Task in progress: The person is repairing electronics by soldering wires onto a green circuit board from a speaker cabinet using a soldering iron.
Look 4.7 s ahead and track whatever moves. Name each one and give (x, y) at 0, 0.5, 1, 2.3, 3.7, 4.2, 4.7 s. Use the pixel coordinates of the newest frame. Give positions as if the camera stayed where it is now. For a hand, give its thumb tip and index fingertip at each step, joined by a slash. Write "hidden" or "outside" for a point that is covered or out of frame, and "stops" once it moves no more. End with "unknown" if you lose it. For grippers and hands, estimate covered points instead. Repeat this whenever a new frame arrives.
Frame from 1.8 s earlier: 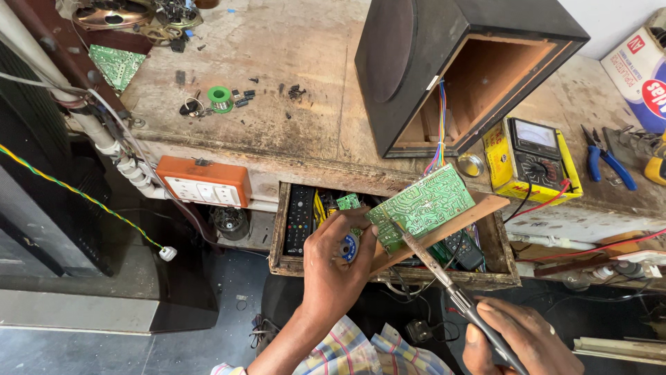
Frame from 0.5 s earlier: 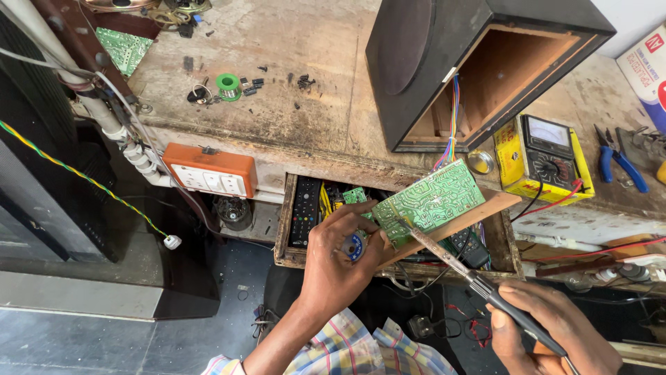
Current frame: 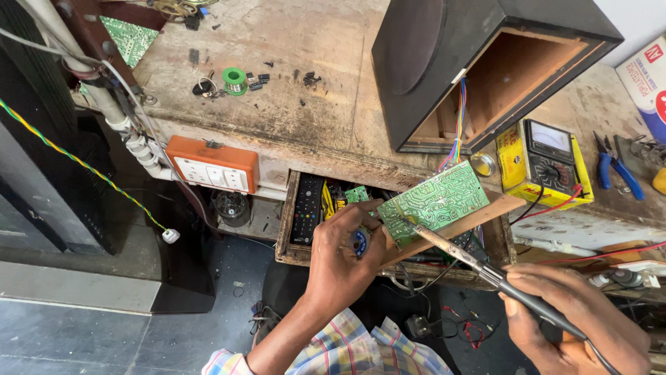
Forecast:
black-handled soldering iron: (492, 276) (493, 271) (494, 269) (499, 279) (495, 271) (495, 270) (465, 180)
blue solder wire spool: (357, 244) (355, 244) (354, 246) (358, 245) (356, 248) (358, 248) (304, 137)
left hand: (378, 232)/(375, 230) (378, 233)/(374, 228) (380, 236)/(375, 234) (382, 233)/(375, 230) (383, 236)/(377, 233) (388, 239)/(384, 231) (333, 121)/(325, 114)
right hand: (513, 299)/(519, 272) (515, 295)/(521, 267) (516, 295)/(521, 265) (523, 301)/(527, 276) (521, 295)/(521, 266) (520, 294)/(522, 268) (471, 217)/(495, 193)

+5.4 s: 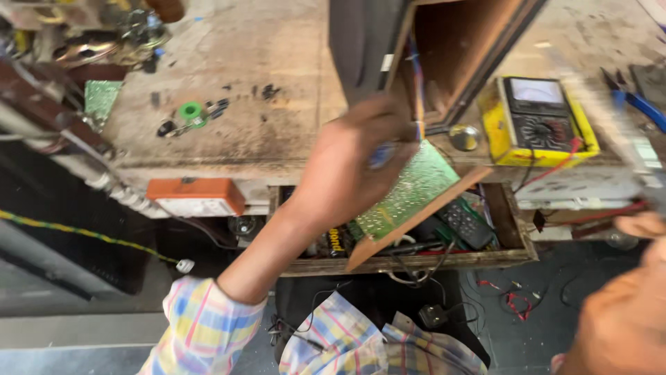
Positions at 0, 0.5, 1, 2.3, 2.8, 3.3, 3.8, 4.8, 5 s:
black-handled soldering iron: (643, 175) hidden hidden hidden (505, 270) (473, 276) (461, 267) (461, 263) (459, 258)
blue solder wire spool: (381, 155) hidden hidden (311, 201) (322, 237) (322, 240) stops
left hand: (405, 152)/(405, 137) (520, 104)/(527, 105) (493, 103)/(503, 101) (339, 176)/(334, 169) (339, 217)/(330, 218) (338, 218)/(328, 223) (337, 221)/(329, 223) (337, 226)/(327, 229) (336, 227)/(326, 230)
right hand: (616, 250)/(636, 244) (638, 316)/(649, 317) (628, 318)/(638, 320) unknown

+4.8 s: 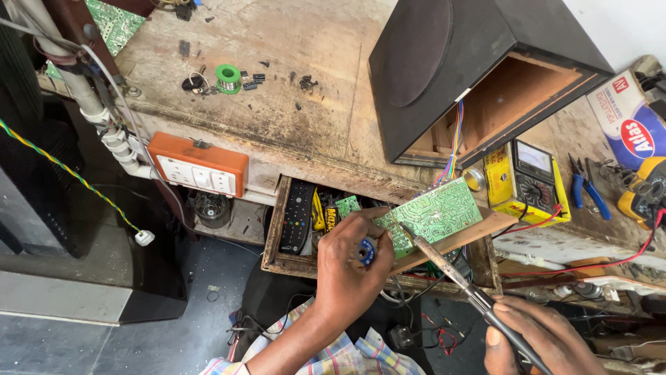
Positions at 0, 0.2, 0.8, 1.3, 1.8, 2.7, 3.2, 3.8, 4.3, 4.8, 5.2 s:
black-handled soldering iron: (480, 300) (486, 295) (498, 281) (493, 292) (484, 302) (478, 304) (478, 297) (441, 195) (495, 204) (516, 274) (501, 268)
blue solder wire spool: (364, 251) (364, 250) (364, 252) (361, 251) (362, 249) (362, 248) (358, 245) (302, 133) (334, 205) (355, 231) (355, 230)
left hand: (386, 239)/(378, 239) (385, 239)/(377, 240) (385, 239)/(379, 241) (385, 237)/(378, 241) (385, 235)/(378, 239) (385, 235)/(383, 229) (382, 230)/(383, 220) (330, 120)/(324, 119) (359, 187)/(356, 183) (383, 218)/(380, 213) (381, 218)/(379, 212)
right hand: (491, 326)/(504, 304) (500, 323)/(509, 298) (519, 303)/(523, 279) (511, 315)/(518, 293) (500, 331)/(510, 305) (491, 333)/(505, 305) (493, 327)/(504, 302) (424, 193)/(439, 170) (511, 234)/(515, 215) (538, 292)/(547, 274) (521, 286)/(528, 264)

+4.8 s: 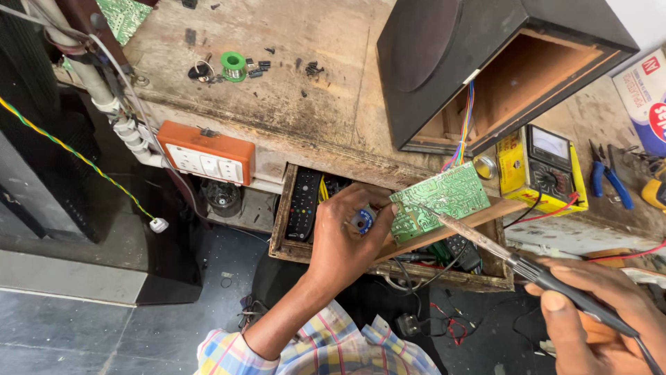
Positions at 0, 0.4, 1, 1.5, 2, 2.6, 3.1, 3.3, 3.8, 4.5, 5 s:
black-handled soldering iron: (528, 269) (512, 261) (509, 232) (504, 174) (497, 161) (491, 153) (493, 160) (495, 160) (511, 161) (534, 187) (522, 212)
left hand: (390, 208)/(388, 203) (388, 209)/(386, 202) (381, 212)/(377, 208) (379, 215)/(375, 214) (379, 217)/(376, 218) (380, 216)/(376, 215) (379, 211)/(376, 211) (380, 209)/(377, 209) (382, 209)/(380, 208) (373, 195)/(372, 200) (370, 183)/(375, 206)
right hand: (550, 287)/(561, 269) (532, 281)/(541, 258) (538, 246)/(539, 223) (543, 177)/(521, 162) (538, 157)/(515, 147) (532, 148)/(510, 140) (536, 157)/(513, 145) (536, 157)/(512, 144) (553, 160)/(534, 147) (579, 200)/(572, 174) (551, 239)/(556, 225)

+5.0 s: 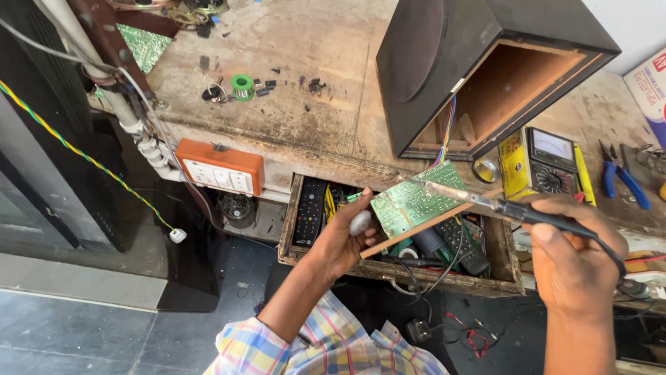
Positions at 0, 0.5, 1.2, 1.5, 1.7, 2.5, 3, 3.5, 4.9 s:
black-handled soldering iron: (512, 209) (529, 254) (514, 203) (504, 196) (501, 188) (509, 175) (504, 190) (503, 185) (495, 182)
blue solder wire spool: (360, 223) (378, 228) hidden hidden hidden hidden (373, 226) (375, 227) (379, 230)
green circuit board on wooden panel: (419, 201) (438, 212) (428, 209) stops
left hand: (367, 191)/(373, 212) (378, 203)/(394, 218) (370, 201)/(380, 221) (373, 201)/(376, 222) (374, 201)/(377, 223) (372, 200)/(381, 222) (376, 207)/(382, 213) (386, 208)/(392, 214) (385, 211)/(388, 216)
right hand: (542, 235)/(546, 220) (555, 275)/(566, 261) (550, 214)/(547, 195) (542, 205)/(532, 186) (540, 196)/(525, 176) (551, 178)/(540, 162) (539, 198)/(535, 186) (537, 188)/(532, 176) (530, 185)/(521, 171)

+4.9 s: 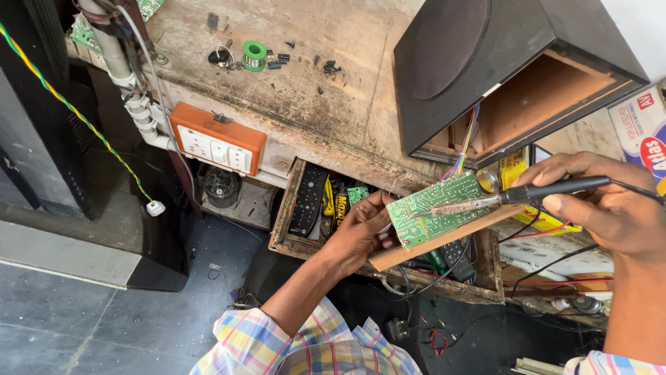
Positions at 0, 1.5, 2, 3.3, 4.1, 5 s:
black-handled soldering iron: (514, 195) (506, 177) (501, 175) (504, 185) (504, 187) (510, 193)
left hand: (394, 207)/(395, 213) (397, 208)/(409, 210) stops
right hand: (550, 203)/(543, 188) (541, 179)/(532, 162) (533, 173)/(526, 159) (537, 185)/(530, 171) (535, 184)/(529, 171) (545, 191)/(538, 176)

